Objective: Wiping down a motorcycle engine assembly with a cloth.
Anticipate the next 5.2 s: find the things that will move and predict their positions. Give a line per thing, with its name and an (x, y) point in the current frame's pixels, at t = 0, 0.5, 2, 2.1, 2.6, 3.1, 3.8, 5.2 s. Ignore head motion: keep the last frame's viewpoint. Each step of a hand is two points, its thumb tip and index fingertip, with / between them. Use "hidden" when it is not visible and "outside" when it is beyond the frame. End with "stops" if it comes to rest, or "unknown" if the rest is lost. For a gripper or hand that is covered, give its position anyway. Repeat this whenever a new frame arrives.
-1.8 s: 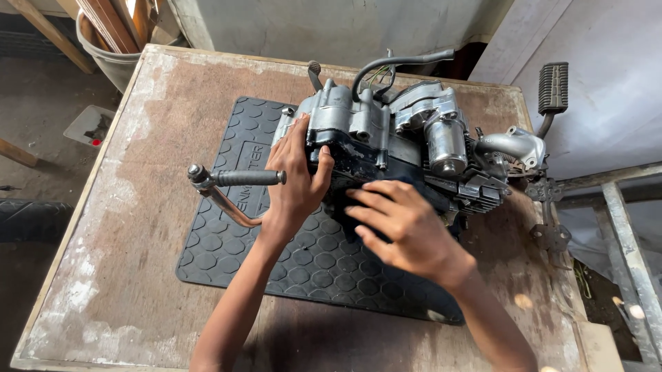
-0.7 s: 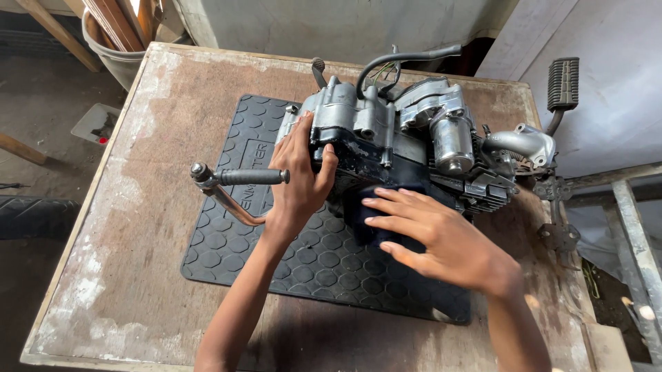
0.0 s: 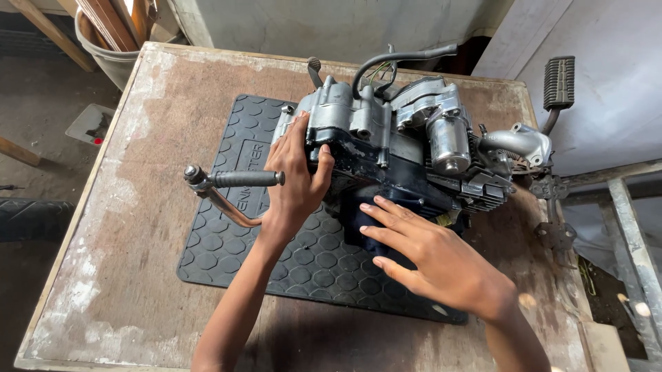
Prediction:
right hand: (376, 261)/(365, 236) (363, 239)/(351, 220) (390, 246)/(371, 216) (388, 249)/(372, 214) (373, 255)/(355, 224) (361, 240)/(347, 213) (352, 243)/(337, 215) (357, 232)/(347, 222)

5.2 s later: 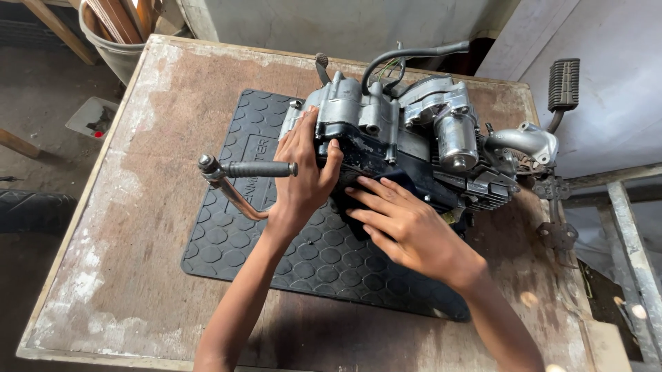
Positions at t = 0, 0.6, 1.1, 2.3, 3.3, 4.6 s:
dark navy cloth: (376, 209) (375, 205) (382, 208) (395, 209) (386, 206) (379, 213)
right hand: (365, 228)/(354, 217) (360, 235)/(352, 198) (358, 238)/(356, 199) (389, 241)/(373, 208) (373, 246)/(345, 210) (374, 245)/(352, 217)

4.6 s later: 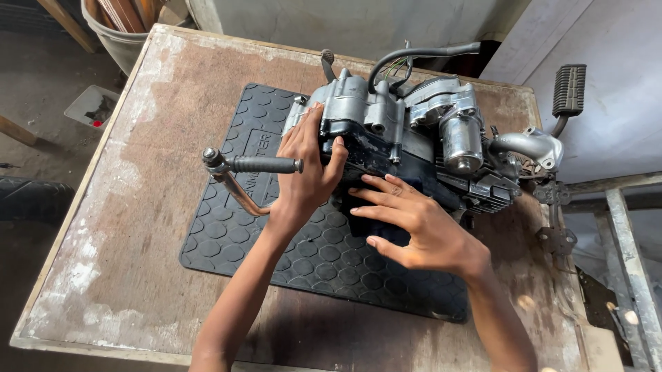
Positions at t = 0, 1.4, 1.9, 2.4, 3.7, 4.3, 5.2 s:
dark navy cloth: (381, 210) (379, 192) (379, 190) (379, 189) (377, 190) (382, 200) (377, 194)
right hand: (374, 241)/(353, 213) (393, 231)/(381, 177) (388, 234)/(388, 177) (380, 233)/(387, 168) (383, 236)/(386, 174) (375, 244)/(391, 184) (375, 233)/(389, 176)

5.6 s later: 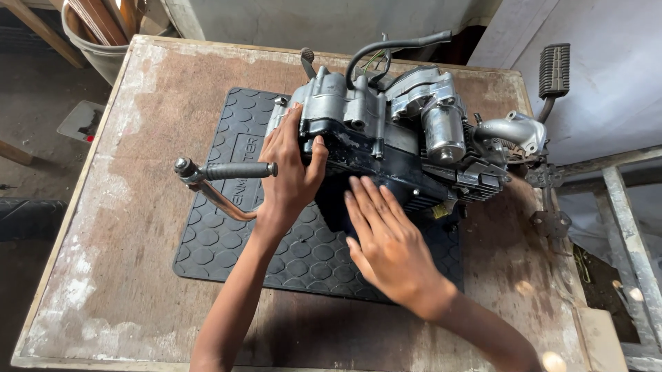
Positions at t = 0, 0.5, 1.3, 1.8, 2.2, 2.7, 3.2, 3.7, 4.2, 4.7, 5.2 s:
dark navy cloth: (350, 203) (368, 210) (357, 212) (357, 209) (352, 206) (356, 206) stops
right hand: (351, 239)/(350, 191) (383, 246)/(372, 204) (368, 242)/(350, 210) (374, 244)/(353, 209) (361, 236)/(344, 197) (366, 234)/(353, 195) (385, 235)/(369, 198) (382, 233)/(363, 193) (365, 234)/(351, 193) (360, 230)/(349, 192) (370, 234)/(357, 192)

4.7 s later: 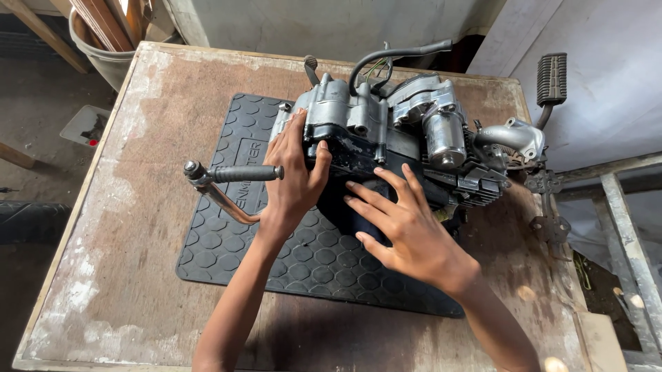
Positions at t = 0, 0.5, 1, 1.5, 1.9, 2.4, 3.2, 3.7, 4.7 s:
right hand: (361, 235)/(350, 198) (370, 239)/(358, 198) (387, 230)/(377, 194) (367, 232)/(353, 201) (371, 230)/(359, 197) (374, 220)/(364, 197) (356, 229)/(346, 202) (364, 222)/(346, 204) (382, 202)/(371, 194)

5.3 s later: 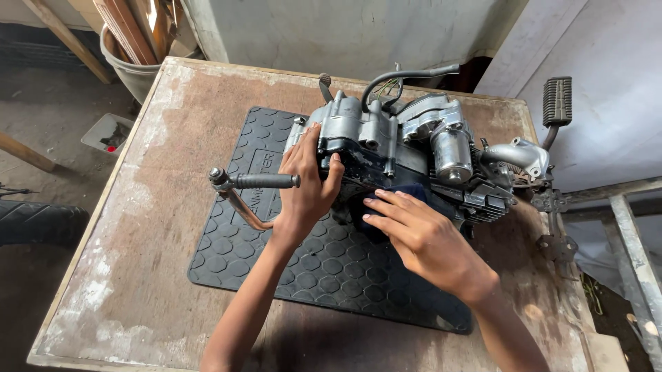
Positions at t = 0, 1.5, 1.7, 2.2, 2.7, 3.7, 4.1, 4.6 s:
right hand: (385, 226)/(369, 220) (352, 231)/(343, 226) (371, 234)/(355, 226) (343, 234)/(344, 228) (347, 233)/(347, 230) (362, 224)/(362, 218) (348, 230)/(348, 229) (375, 225)/(375, 215)

